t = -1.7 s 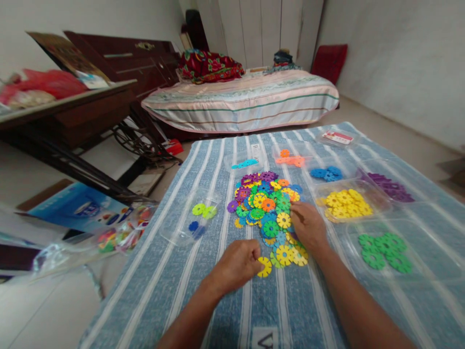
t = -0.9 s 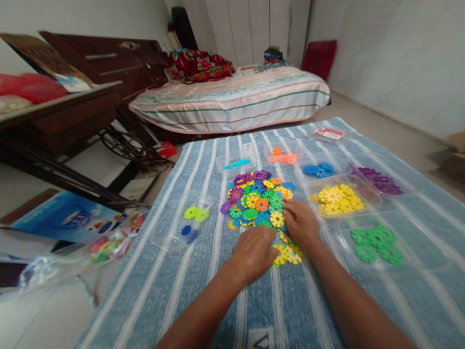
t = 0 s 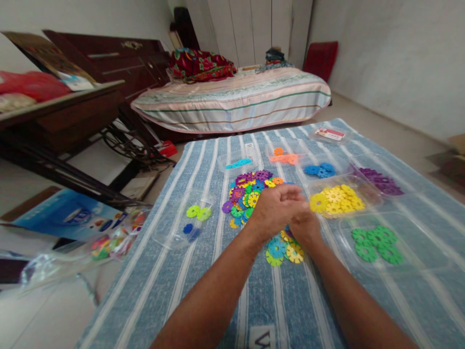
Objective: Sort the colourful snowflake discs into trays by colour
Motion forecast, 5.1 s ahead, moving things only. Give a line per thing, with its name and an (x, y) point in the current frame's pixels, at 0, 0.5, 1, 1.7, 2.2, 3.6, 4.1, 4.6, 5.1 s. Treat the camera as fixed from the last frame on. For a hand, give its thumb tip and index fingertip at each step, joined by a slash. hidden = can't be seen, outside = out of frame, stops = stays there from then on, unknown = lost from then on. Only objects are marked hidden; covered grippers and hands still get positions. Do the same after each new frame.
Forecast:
turquoise snowflake disc: (277, 248) (277, 248) (277, 248) (281, 252) (282, 257) (231, 160) stops
lime green snowflake disc: (273, 259) (273, 259) (273, 259) (273, 259) (273, 259) (273, 259) (276, 258) (231, 242) (194, 211)
left hand: (302, 207)/(302, 199) (272, 253)/(271, 246) (271, 256)/(273, 249) (271, 259)/(277, 249) (272, 265)/(280, 251) (266, 248)/(259, 257) (277, 266)/(273, 254) (226, 240)/(230, 242) (187, 207)/(194, 208)

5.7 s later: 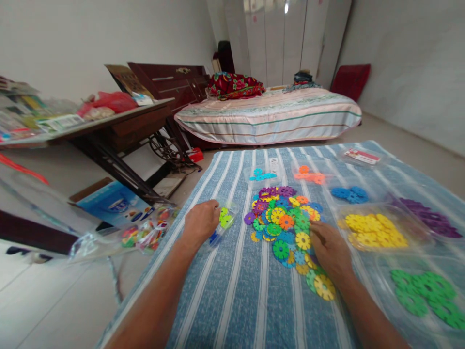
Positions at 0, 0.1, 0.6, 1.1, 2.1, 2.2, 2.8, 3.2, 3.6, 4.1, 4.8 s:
green snowflake disc: (280, 250) (280, 250) (280, 250) (279, 252) (411, 297) hidden hidden hidden hidden hidden hidden
blue snowflake disc: hidden hidden hidden hidden (278, 251) (278, 251) (278, 250) (277, 247) (341, 190) (339, 191) hidden
left hand: (218, 210)/(219, 213) (229, 212)/(229, 214) (281, 255)/(278, 244) (276, 256)/(275, 251) (385, 286)/(395, 293) (363, 279)/(371, 288) (280, 258)/(278, 249) (279, 249)/(280, 252) (335, 197)/(332, 182) (274, 248)/(271, 248) (278, 255)/(275, 251)

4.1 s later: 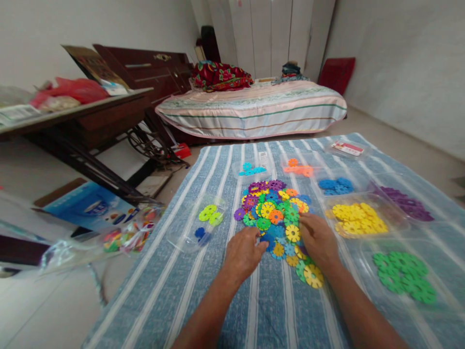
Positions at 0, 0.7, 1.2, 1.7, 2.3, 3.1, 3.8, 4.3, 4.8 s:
blue snowflake disc: (268, 242) (268, 244) (269, 249) (269, 250) (269, 249) (266, 250) (325, 185) (326, 183) hidden
left hand: (265, 244)/(261, 244) (268, 250)/(266, 247) (267, 249)/(265, 249) (266, 250)/(264, 248) (265, 250)/(264, 247) (264, 251)/(265, 244) (321, 190)/(318, 179) (267, 220)/(270, 219) (247, 228)/(246, 219)

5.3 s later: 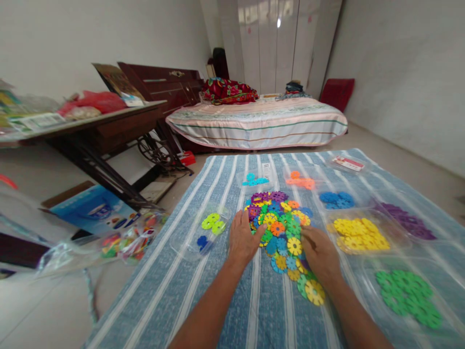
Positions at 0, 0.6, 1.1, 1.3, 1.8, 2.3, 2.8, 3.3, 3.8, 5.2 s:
bunch of purple snowflake discs: (254, 213) (258, 218) (263, 235) (266, 241) (268, 255) (269, 260) (266, 268) (276, 266) (386, 215) (382, 215)
purple snowflake disc: hidden hidden hidden hidden hidden hidden hidden hidden (270, 262) (257, 283)
left hand: (262, 226)/(248, 212) (267, 221)/(256, 210) (270, 246)/(259, 226) (273, 258)/(262, 233) (268, 270)/(260, 242) (263, 263)/(260, 242) (262, 264)/(263, 246) (267, 258)/(263, 246) (262, 258)/(261, 246) (251, 226)/(253, 222)
right hand: (304, 239)/(299, 234) (304, 238)/(298, 234) (304, 239)/(298, 234) (304, 239)/(298, 234) (304, 240)/(298, 234) (297, 239)/(292, 235) (276, 263)/(280, 254) (289, 263)/(292, 267) (393, 201)/(400, 205) (288, 257)/(282, 254)

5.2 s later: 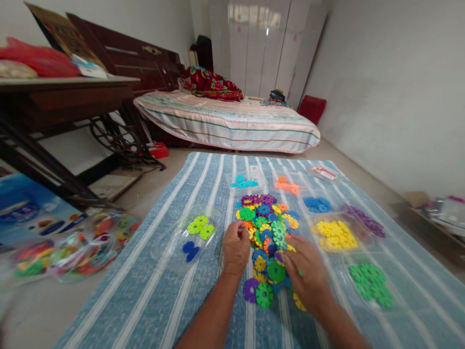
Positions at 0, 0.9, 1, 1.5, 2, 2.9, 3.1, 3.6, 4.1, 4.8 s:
yellow snowflake disc: hidden hidden hidden hidden hidden (295, 258) (295, 256) (323, 230) (324, 230) hidden
right hand: (287, 259)/(280, 257) (293, 254)/(294, 243) (292, 256)/(291, 246) (290, 265)/(288, 251) (293, 258)/(289, 258) (296, 263)/(293, 253) (292, 266)/(289, 258) (326, 236)/(325, 230) (301, 256)/(299, 253) (314, 229)/(311, 235)

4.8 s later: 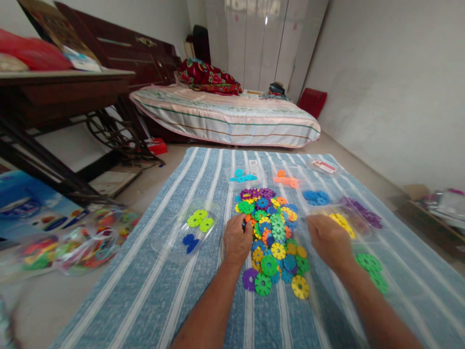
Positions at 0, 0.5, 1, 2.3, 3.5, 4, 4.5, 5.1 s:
yellow snowflake disc: (291, 248) (291, 248) (291, 248) (291, 248) hidden hidden (326, 223) (325, 223)
right hand: (311, 221)/(309, 226) (305, 243)/(302, 249) (305, 250)/(302, 261) (302, 256)/(301, 262) (293, 248)/(290, 251) (295, 246)/(291, 250) (332, 231)/(328, 232) (309, 270)/(299, 265)

